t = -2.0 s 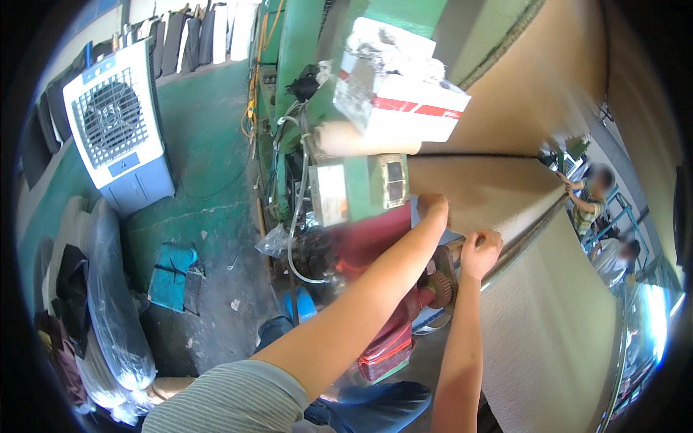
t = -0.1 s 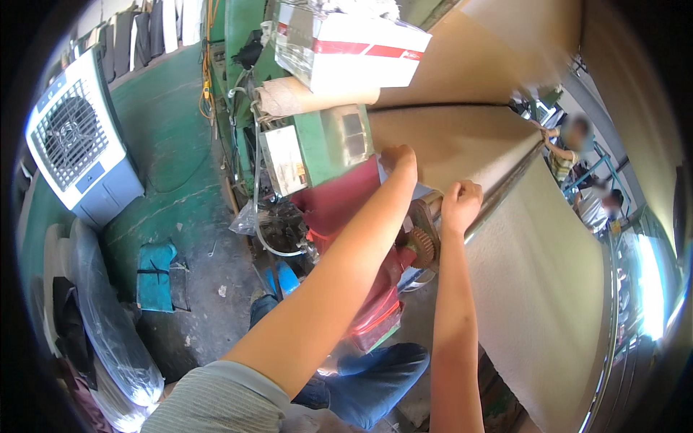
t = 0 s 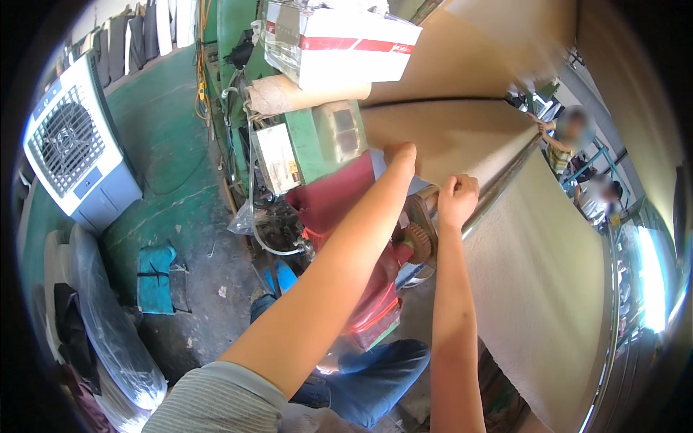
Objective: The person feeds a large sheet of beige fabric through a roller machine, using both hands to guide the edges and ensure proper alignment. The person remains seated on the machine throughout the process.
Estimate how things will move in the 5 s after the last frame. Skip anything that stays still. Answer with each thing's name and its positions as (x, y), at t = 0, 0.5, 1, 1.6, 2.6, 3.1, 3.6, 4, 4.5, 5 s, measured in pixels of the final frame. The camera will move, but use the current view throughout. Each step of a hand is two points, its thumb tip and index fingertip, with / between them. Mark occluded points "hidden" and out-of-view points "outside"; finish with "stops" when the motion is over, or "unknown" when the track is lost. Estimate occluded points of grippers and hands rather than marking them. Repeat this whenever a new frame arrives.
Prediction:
large beige fabric sheet: (518, 225) (520, 222) (518, 238) (527, 257) (523, 254) (526, 256) (526, 256) (526, 257) (531, 250) (527, 254)
left hand: (405, 143)/(403, 145) (401, 142)/(404, 140) (377, 133)/(380, 130) (387, 137)/(392, 134) (385, 136)/(389, 135) (390, 139)/(396, 138) (391, 141)/(394, 139) (393, 144)/(395, 142) (387, 144)/(391, 138) (384, 141)/(391, 135)

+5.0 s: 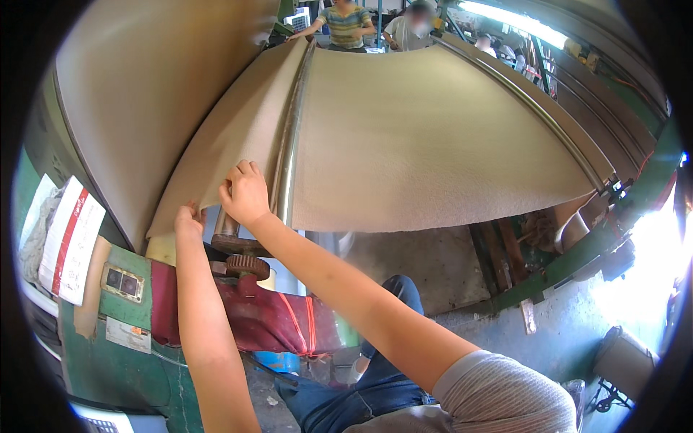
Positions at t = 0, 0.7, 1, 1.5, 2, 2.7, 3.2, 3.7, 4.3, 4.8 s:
left hand: (191, 208)/(191, 198) (197, 201)/(197, 192) (193, 203)/(194, 196) (204, 196)/(207, 188) (181, 206)/(183, 203) (183, 206)/(183, 202) (192, 204)/(191, 200) (205, 196)/(210, 189) (212, 190)/(217, 180) (193, 200)/(194, 189)
right hand: (228, 183)/(233, 183) (232, 182)/(237, 183) (235, 181)/(240, 182) (235, 182)/(240, 182) (231, 183)/(235, 185) (231, 183)/(235, 182) (235, 182)/(238, 181) (233, 235)/(218, 228) unknown

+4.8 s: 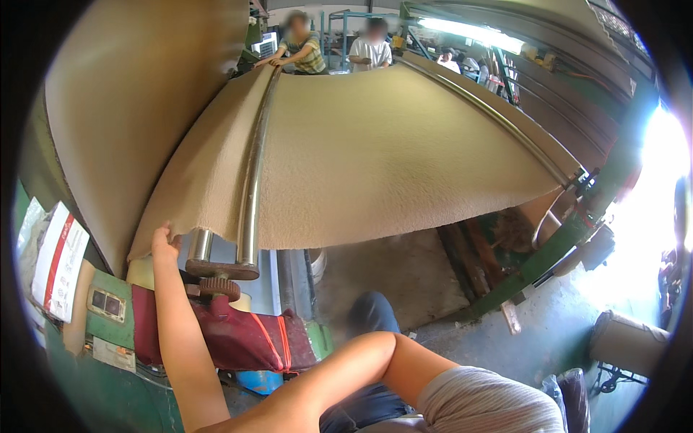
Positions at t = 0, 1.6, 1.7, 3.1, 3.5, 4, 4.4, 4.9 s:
large beige fabric sheet: (330, 158) (319, 175) (319, 171) (329, 165) (314, 163) (302, 166) (308, 160) (316, 159)
left hand: (167, 229)/(167, 219) (161, 245)/(166, 239) (150, 229)/(154, 224) (177, 218)/(182, 208) (170, 226)/(169, 219) (181, 212)/(180, 210) (174, 221)/(175, 215) (168, 226)/(167, 222)

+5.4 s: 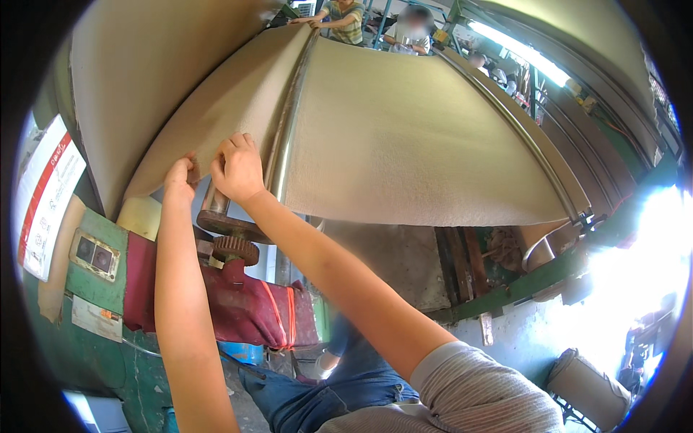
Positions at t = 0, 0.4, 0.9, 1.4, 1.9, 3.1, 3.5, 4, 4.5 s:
left hand: (192, 164)/(193, 154) (178, 164)/(177, 159) (170, 169)/(171, 161) (196, 163)/(199, 155) (193, 165)/(197, 155) (188, 161)/(193, 156) (185, 163)/(188, 156) (179, 162)/(182, 157) (180, 162)/(181, 158)

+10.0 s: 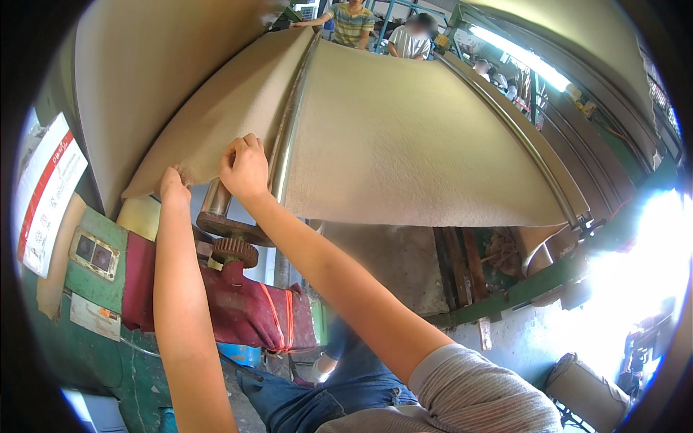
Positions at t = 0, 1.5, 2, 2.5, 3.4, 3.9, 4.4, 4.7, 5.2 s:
large beige fabric sheet: (362, 133) (360, 133) (362, 135) (363, 135) (359, 133) (359, 134) (361, 135) (352, 141) (345, 146)
left hand: (174, 168)/(175, 162) (181, 163)/(185, 157) (184, 166)/(189, 159) (191, 163)/(195, 156) (169, 168)/(171, 162) (171, 164)/(172, 160) (177, 166)/(179, 159) (186, 166)/(189, 160) (192, 156)/(191, 154)

